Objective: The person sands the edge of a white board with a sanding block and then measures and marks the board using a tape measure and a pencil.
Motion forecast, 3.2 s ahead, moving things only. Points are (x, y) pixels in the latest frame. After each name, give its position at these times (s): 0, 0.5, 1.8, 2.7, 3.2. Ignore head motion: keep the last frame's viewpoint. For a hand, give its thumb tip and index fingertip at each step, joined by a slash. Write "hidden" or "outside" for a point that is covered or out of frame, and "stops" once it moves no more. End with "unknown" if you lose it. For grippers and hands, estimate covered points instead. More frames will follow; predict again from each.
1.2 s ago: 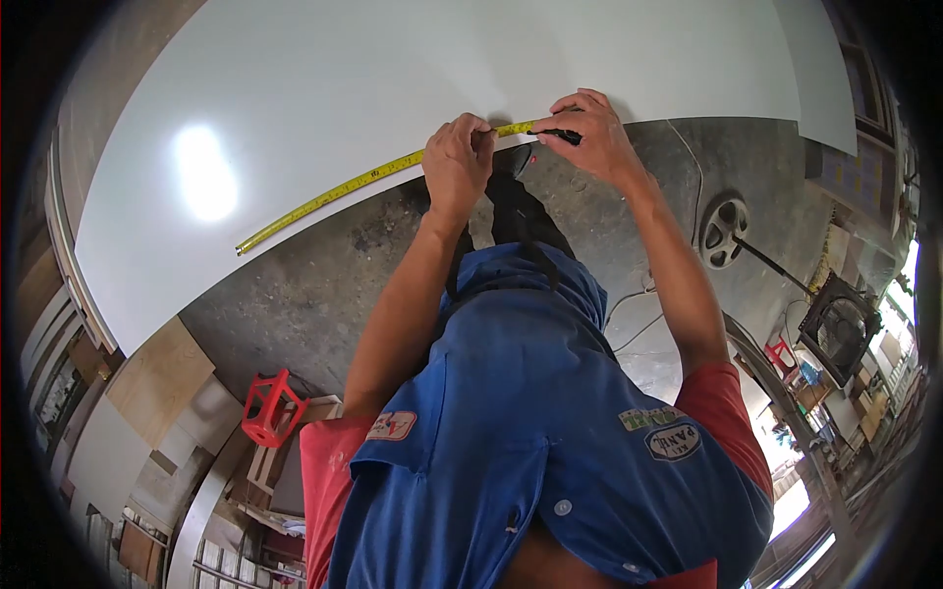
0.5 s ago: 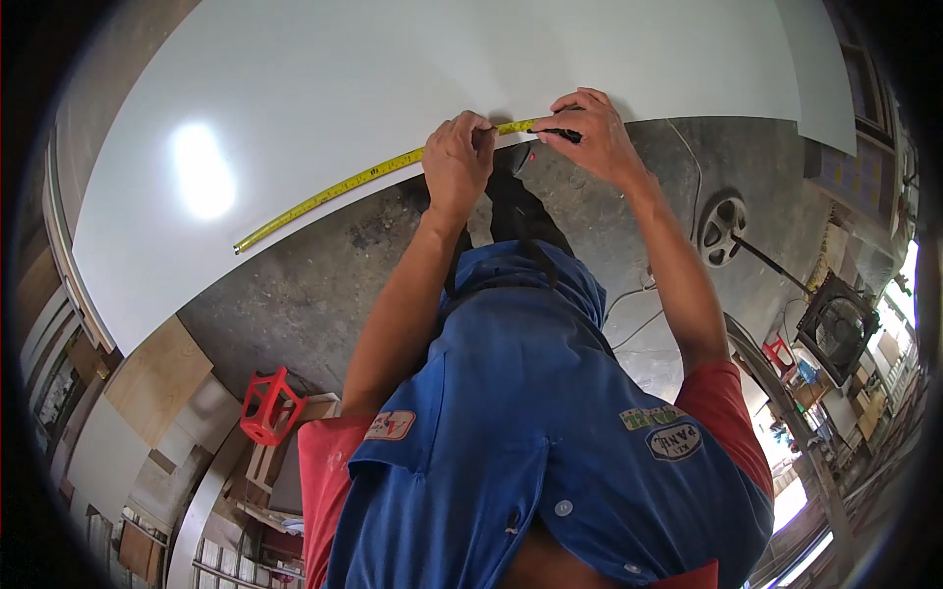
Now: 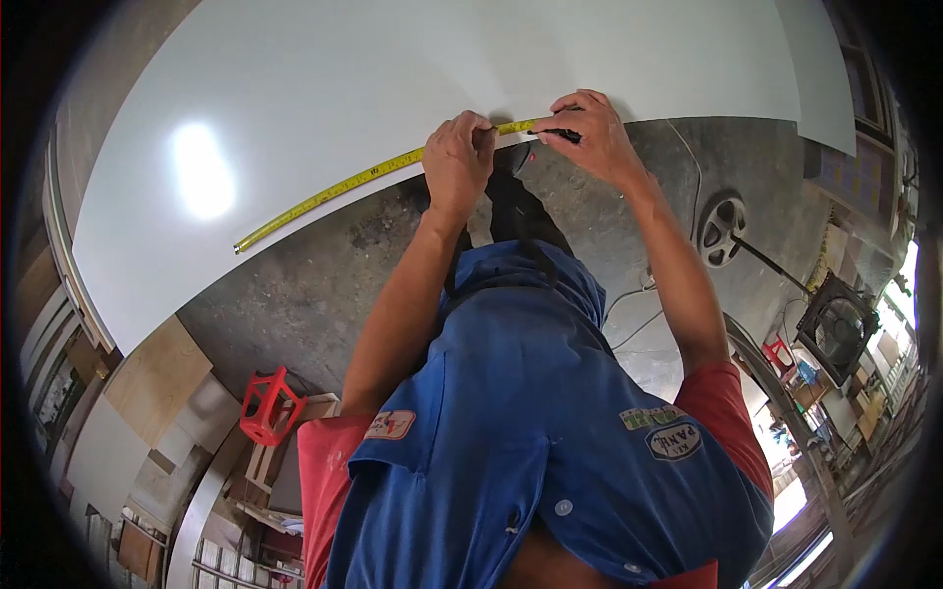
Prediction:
yellow tape measure: (567, 119) (570, 125) (426, 265) (435, 230) (417, 138)
black pencil: (557, 133) (562, 123) (360, 239) hidden hidden
left hand: (492, 130)/(483, 126) (492, 129)/(482, 125) (344, 236)/(364, 223) (328, 289)/(337, 281) (190, 401)/(196, 396)
right hand: (546, 134)/(538, 123) (551, 124)/(541, 115) (420, 273)/(413, 254) (433, 253)/(415, 216) (395, 152)/(405, 150)

